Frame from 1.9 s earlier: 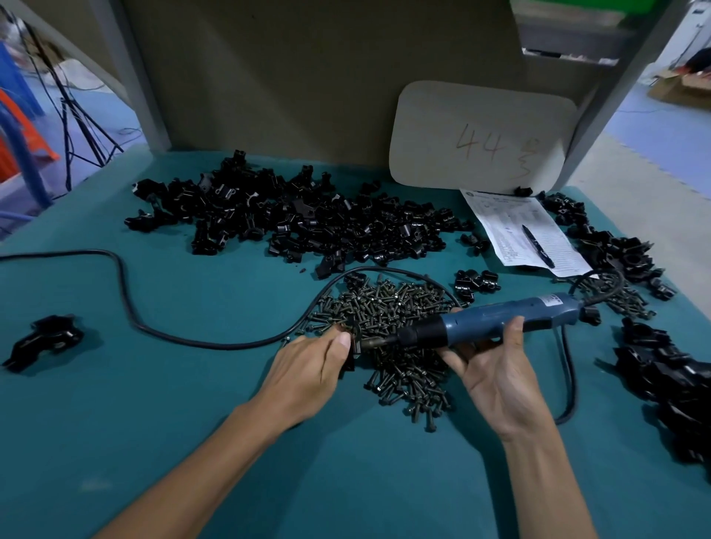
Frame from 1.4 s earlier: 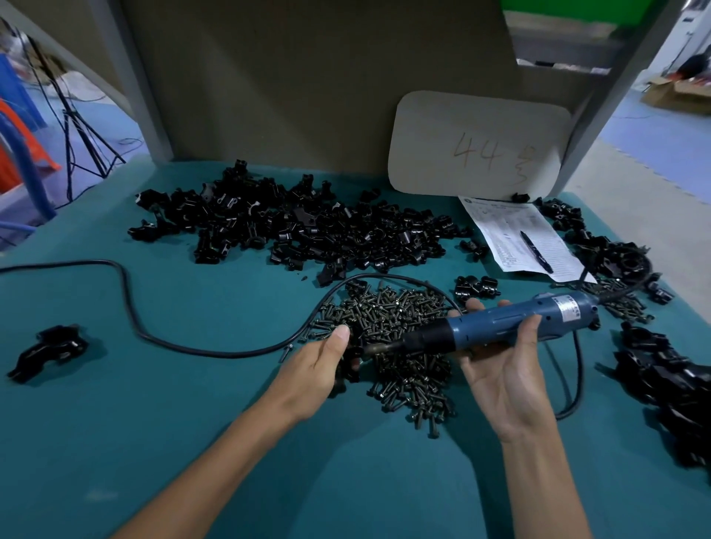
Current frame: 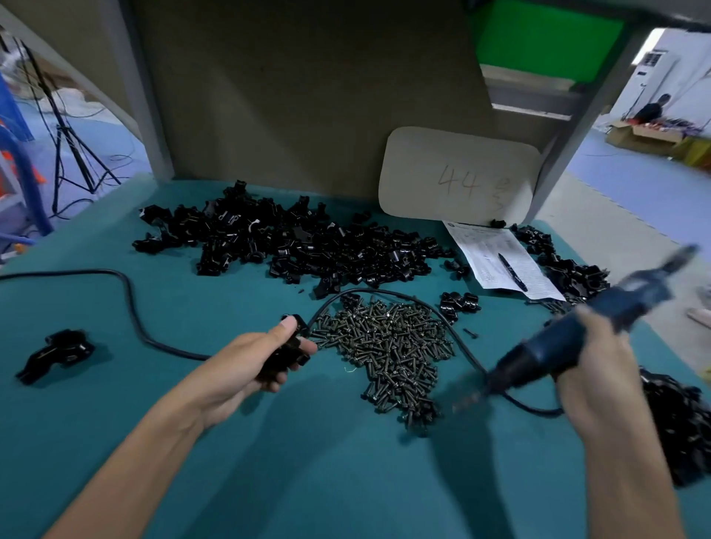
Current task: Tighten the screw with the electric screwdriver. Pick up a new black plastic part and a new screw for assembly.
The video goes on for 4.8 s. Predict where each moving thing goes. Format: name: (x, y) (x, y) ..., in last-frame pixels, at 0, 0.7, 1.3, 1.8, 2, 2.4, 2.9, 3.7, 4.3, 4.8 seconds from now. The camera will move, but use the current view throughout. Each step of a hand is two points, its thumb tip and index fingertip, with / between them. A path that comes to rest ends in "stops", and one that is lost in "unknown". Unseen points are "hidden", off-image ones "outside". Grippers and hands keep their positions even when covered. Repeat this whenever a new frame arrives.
blue electric screwdriver: (561, 342) (489, 383) stops
black plastic clamp assembly: (286, 350) (337, 349) (360, 355) (357, 349) (357, 350) (354, 347) (334, 364) (334, 366) stops
left hand: (293, 319)/(315, 350) (362, 376)/(363, 374) (393, 382)/(355, 346) (391, 376)/(381, 334) (387, 379)/(382, 338) (385, 362)/(377, 334) (359, 370)/(350, 356) (357, 373)/(346, 356) (357, 370)/(345, 354) (353, 374)/(351, 356)
right hand: (575, 305)/(572, 312) (440, 346)/(443, 310) (384, 348)/(370, 324) (387, 340)/(367, 345) (386, 345)/(371, 350) (388, 338)/(378, 343) (400, 357)/(401, 355) (374, 351)/(363, 349) (361, 358)/(357, 353) (359, 353)/(370, 378)

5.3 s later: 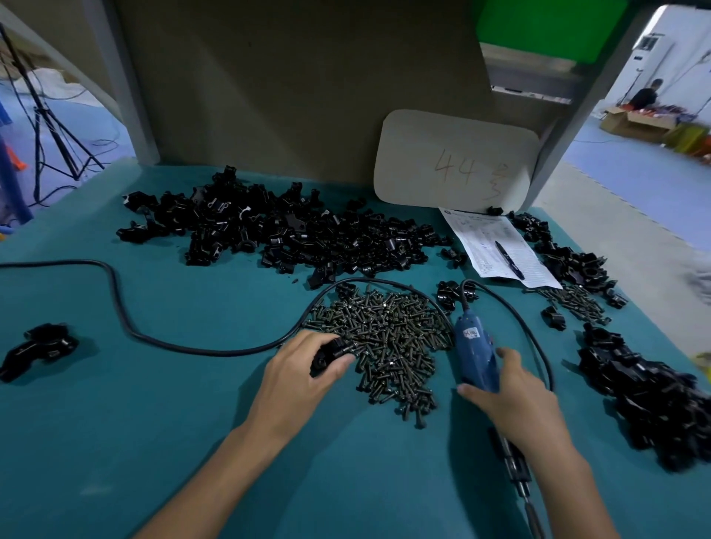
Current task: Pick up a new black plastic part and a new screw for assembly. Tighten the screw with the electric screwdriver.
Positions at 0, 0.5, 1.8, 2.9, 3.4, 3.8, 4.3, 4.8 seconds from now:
blue electric screwdriver: (487, 378) (478, 325) (458, 330) (450, 332) (450, 337) (447, 337) (444, 338) (456, 328)
left hand: (351, 356)/(343, 344) (356, 364)/(347, 346) (350, 352)/(350, 361) (346, 359)/(343, 353) (352, 366)/(345, 363) (353, 367)/(345, 362) (351, 370)/(344, 362) (343, 354)/(339, 361)
right hand: (458, 385)/(496, 358) (491, 310)/(478, 311) (462, 326)/(455, 311) (476, 311)/(444, 317) (470, 316)/(450, 324) (465, 317)/(445, 324) (462, 316)/(443, 323) (485, 313)/(447, 311)

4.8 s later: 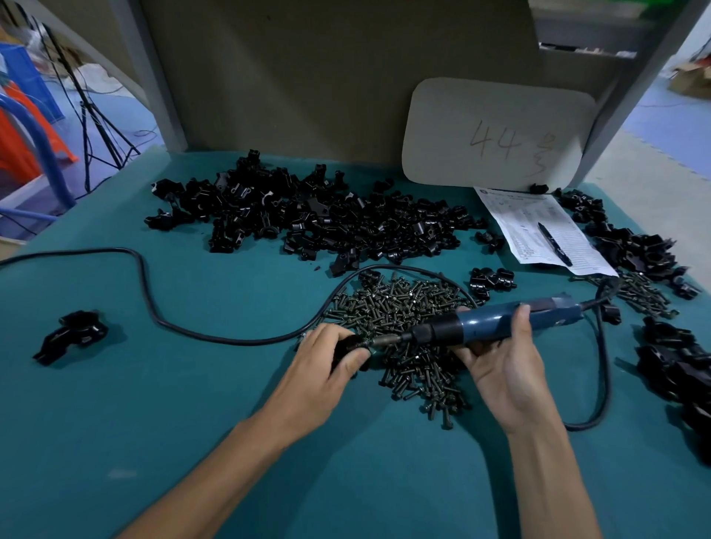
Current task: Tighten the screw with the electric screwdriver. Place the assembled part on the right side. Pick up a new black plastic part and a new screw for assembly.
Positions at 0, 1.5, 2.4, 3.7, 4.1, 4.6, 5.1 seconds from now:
blue electric screwdriver: (489, 322) (502, 351) stops
black plastic clamp assembly: (349, 350) (451, 380) outside hidden hidden hidden hidden
black plastic clamp body: hidden hidden hidden (337, 247) (348, 297) (358, 322) (371, 336)
black plastic clamp cap: hidden hidden hidden (453, 252) (414, 311) (413, 318) (406, 336)
left hand: (363, 348)/(359, 355) (483, 404)/(484, 342) (374, 325)/(386, 319) (350, 244)/(346, 234) (364, 302)/(359, 293) (378, 327)/(394, 304) (391, 345)/(398, 307)
right hand: (524, 305)/(480, 302) (468, 369)/(469, 343) outside (453, 248)/(447, 239) (433, 303)/(408, 291) (416, 338)/(416, 300) (405, 344)/(398, 314)

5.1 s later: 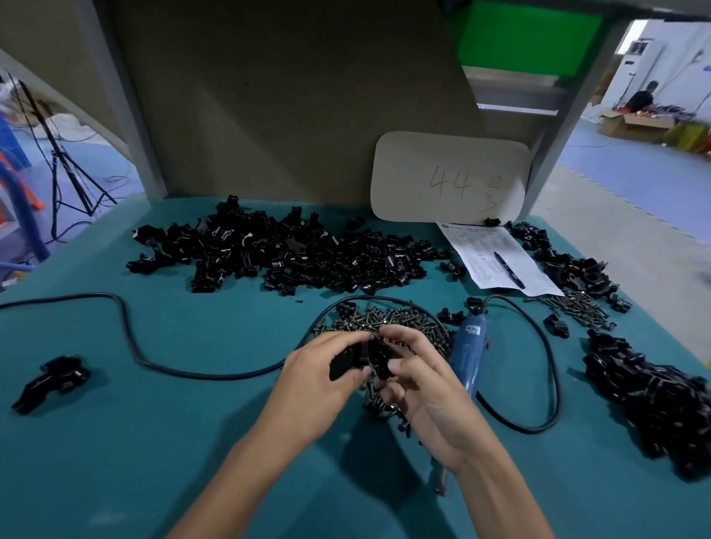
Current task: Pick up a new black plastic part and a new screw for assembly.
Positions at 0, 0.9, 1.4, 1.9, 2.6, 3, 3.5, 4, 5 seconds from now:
black plastic clamp body: (349, 360) (366, 343) (366, 346) (360, 354) (341, 362) (335, 361) (336, 362) (337, 362) (318, 351)
black plastic clamp cap: (380, 357) (379, 344) (377, 347) (370, 353) (347, 362) (341, 360) (342, 360) (342, 360) (323, 348)
left hand: (367, 366)/(372, 332) (381, 352)/(386, 314) (379, 354)/(387, 320) (370, 362)/(374, 333) (350, 366)/(346, 336) (344, 363)/(342, 337) (346, 364)/(342, 336) (347, 364)/(345, 338) (325, 351)/(323, 333)
right hand: (379, 364)/(372, 338) (386, 342)/(379, 331) (383, 348)/(374, 339) (374, 353)/(369, 349) (399, 363)/(396, 353) (406, 361)/(398, 349) (418, 372)/(402, 367) (390, 336)/(396, 335) (363, 384)/(350, 375)

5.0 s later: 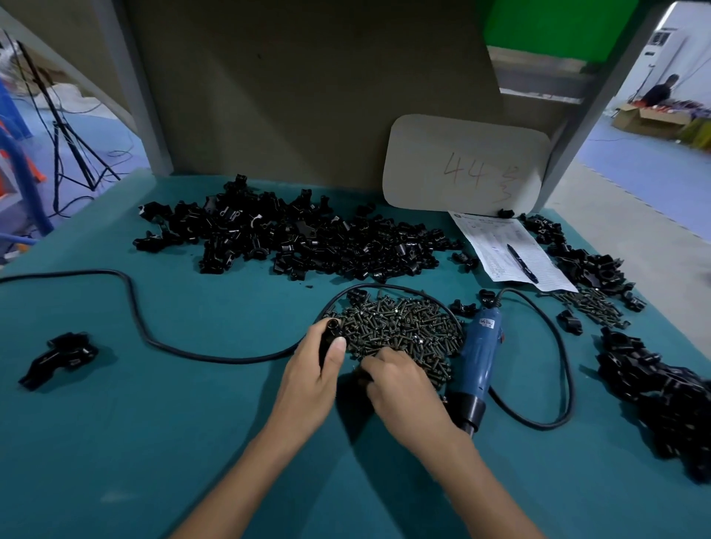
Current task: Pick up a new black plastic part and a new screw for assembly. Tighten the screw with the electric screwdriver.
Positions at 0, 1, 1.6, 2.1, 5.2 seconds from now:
black plastic clamp body: (330, 338) (340, 343) (348, 352) (348, 351) (357, 362)
black plastic clamp cap: (336, 336) (346, 342) (353, 351) (353, 349) (363, 362)
dark metal screw: hidden (357, 335) (360, 340) (357, 339) (369, 360)
left hand: (338, 338)/(335, 320) (348, 344)/(346, 323) (357, 355)/(354, 330) (360, 355)/(354, 328) (369, 366)/(369, 346)
right hand: (374, 373)/(361, 363) (361, 335)/(359, 330) (360, 338)/(371, 360) (464, 349)/(499, 338) unknown

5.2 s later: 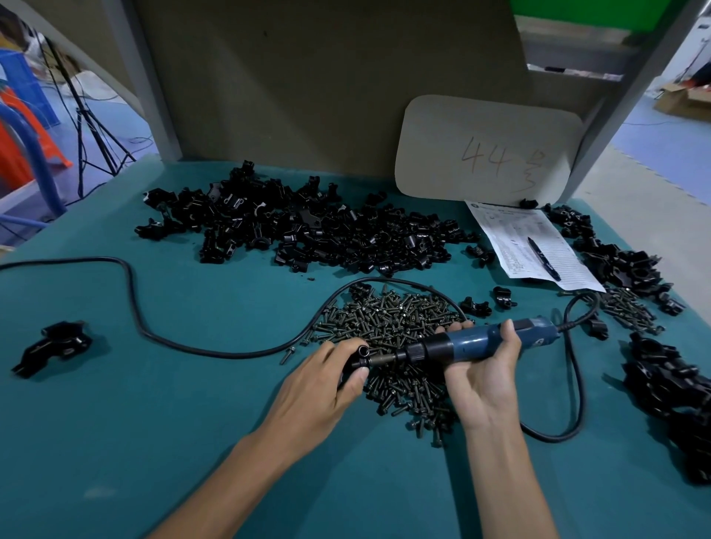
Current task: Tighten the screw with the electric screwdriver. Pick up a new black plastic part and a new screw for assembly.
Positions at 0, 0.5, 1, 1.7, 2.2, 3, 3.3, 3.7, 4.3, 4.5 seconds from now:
blue electric screwdriver: hidden hidden (539, 350) (499, 389) (499, 389) (499, 389) (499, 389) (499, 389) (499, 389) (496, 381)
black plastic clamp body: (353, 363) (350, 363) (315, 337) (326, 349) (324, 348) (331, 357) (333, 358) (335, 363) (342, 371) (336, 364)
black plastic clamp cap: (360, 363) (356, 360) (323, 344) (332, 345) (333, 344) (339, 351) (341, 352) (343, 357) (350, 365) (344, 357)
left hand: (365, 369)/(368, 346) (363, 365)/(364, 341) (304, 327)/(317, 321) (340, 347)/(346, 325) (349, 352)/(334, 337) (349, 360)/(346, 325) (353, 361)/(348, 326) (353, 365)/(351, 332) (360, 373)/(357, 339) (354, 363)/(350, 338)

